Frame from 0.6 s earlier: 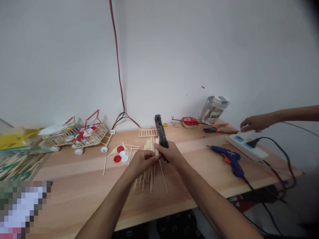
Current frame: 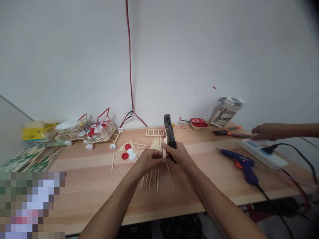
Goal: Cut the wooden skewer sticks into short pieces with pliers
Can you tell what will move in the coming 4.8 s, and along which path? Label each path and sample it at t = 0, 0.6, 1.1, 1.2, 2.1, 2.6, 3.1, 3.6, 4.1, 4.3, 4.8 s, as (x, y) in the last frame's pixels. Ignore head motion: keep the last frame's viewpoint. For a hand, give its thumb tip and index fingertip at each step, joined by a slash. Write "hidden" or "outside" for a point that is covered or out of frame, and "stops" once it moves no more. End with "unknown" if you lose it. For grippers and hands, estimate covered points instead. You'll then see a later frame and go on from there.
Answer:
left hand: (167, 160)/(166, 161) (169, 158)/(168, 160) (168, 153)/(166, 158) (168, 153)/(166, 158) (166, 152)/(166, 157) (165, 151)/(167, 156) (164, 154)/(165, 160) (167, 164)/(165, 165) (168, 163)/(165, 168) (168, 160)/(167, 168) (165, 154)/(168, 165)

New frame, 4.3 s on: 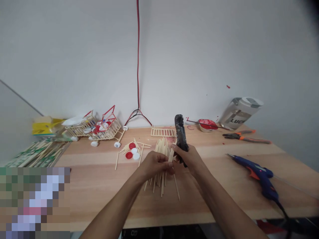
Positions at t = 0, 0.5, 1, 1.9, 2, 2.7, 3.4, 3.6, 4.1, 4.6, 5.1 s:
black cutting pliers: (181, 137) (182, 137) (178, 137) (183, 150) (180, 153) (175, 154) (175, 155) (174, 154) (175, 156) stops
bunch of short wooden sticks: (171, 155) (171, 156) (168, 156) (153, 139) (154, 142) (155, 146) (154, 149) stops
left hand: (175, 164)/(174, 171) (172, 157)/(174, 168) (172, 157)/(173, 162) (155, 144)/(155, 149) (156, 146)/(156, 151) (156, 149)/(156, 157) (157, 153)/(155, 159) stops
right hand: (172, 145)/(176, 152) (172, 145)/(176, 153) (168, 146)/(174, 152) (182, 147)/(175, 154) (180, 152)/(174, 158) (172, 153)/(172, 165) (170, 154)/(173, 166) (170, 154)/(174, 166) (171, 154)/(174, 166) (174, 152)/(174, 165) (172, 155)/(176, 167)

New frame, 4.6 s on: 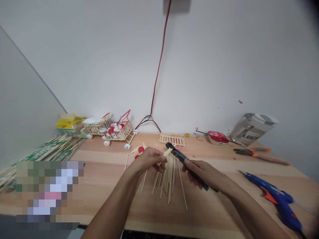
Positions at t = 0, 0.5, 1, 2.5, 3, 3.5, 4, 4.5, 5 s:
black cutting pliers: (187, 164) (186, 164) (182, 159) (181, 158) (182, 159) (186, 151) (196, 147) (200, 147) (195, 149)
bunch of short wooden sticks: (166, 154) (166, 154) (164, 151) (164, 151) (165, 151) (164, 148) (177, 158) (184, 162) (179, 162)
left hand: (169, 159)/(167, 164) (169, 160)/(166, 165) (167, 157)/(163, 162) (166, 154)/(163, 162) (168, 154)/(164, 162) (167, 152)/(165, 158) (180, 161)/(179, 168) (182, 163)/(184, 174) (181, 164)/(179, 168)
right hand: (184, 159)/(183, 173) (183, 162)/(185, 175) (179, 159)/(184, 173) (177, 161)/(184, 171) (178, 161)/(184, 171) (184, 154)/(186, 165) (182, 152)/(183, 160) (187, 151)/(189, 157) (183, 154)/(184, 159)

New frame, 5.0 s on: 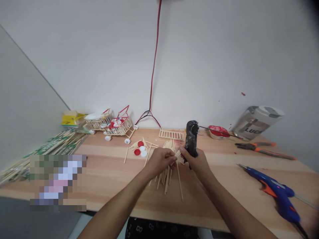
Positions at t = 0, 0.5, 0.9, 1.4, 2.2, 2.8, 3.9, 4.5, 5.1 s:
black cutting pliers: (191, 142) (195, 143) (205, 145) (203, 143) (198, 142) (203, 148) (206, 144) stops
bunch of short wooden sticks: (176, 155) (139, 161) (113, 150) (115, 151) (118, 152) (148, 149) (173, 148) (174, 151) (175, 152)
short wooden stick: (126, 155) (126, 155) hidden hidden (117, 159) hidden hidden hidden hidden
left hand: (177, 157)/(176, 161) (142, 165)/(138, 169) (118, 155)/(116, 158) (123, 156)/(124, 158) (118, 157)/(118, 161) (151, 155)/(147, 155) (172, 155)/(174, 157) (175, 164)/(170, 168) (178, 164)/(177, 169)
right hand: (181, 147)/(182, 152) (185, 145)/(183, 147) (198, 141)/(195, 145) (198, 141)/(193, 142) (191, 144)/(198, 142) (194, 147)/(209, 147) (175, 140)/(174, 144) (172, 146)/(171, 151) (174, 147)/(172, 151)

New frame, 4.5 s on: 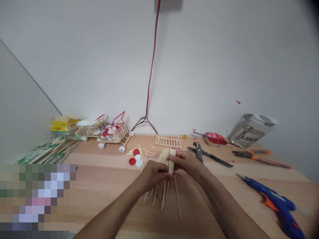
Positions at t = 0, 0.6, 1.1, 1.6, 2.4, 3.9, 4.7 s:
left hand: (173, 176)/(167, 181) (175, 176)/(175, 182) (175, 175)/(165, 180) (176, 175)/(173, 182) (177, 174)/(174, 183) (177, 178)/(179, 181) (177, 176)/(178, 182)
right hand: (169, 157)/(168, 161) (171, 158)/(169, 162) (172, 156)/(168, 159) (172, 157)/(168, 160) (171, 159)/(168, 163) (174, 158)/(171, 162) (171, 162)/(176, 170)

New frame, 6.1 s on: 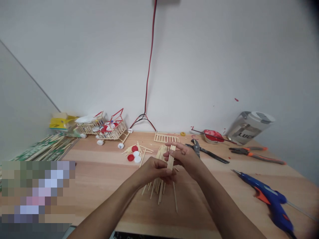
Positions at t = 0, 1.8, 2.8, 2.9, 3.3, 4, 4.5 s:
red and white bottle caps: (134, 155) (134, 155) (134, 155) (134, 155) (134, 155) (135, 160) (132, 164)
left hand: (174, 173)/(176, 176) (169, 161)/(168, 153) (141, 156)/(143, 151) (136, 161)/(138, 153) (135, 160)/(136, 149) (140, 168)/(141, 160) (137, 169)/(137, 164)

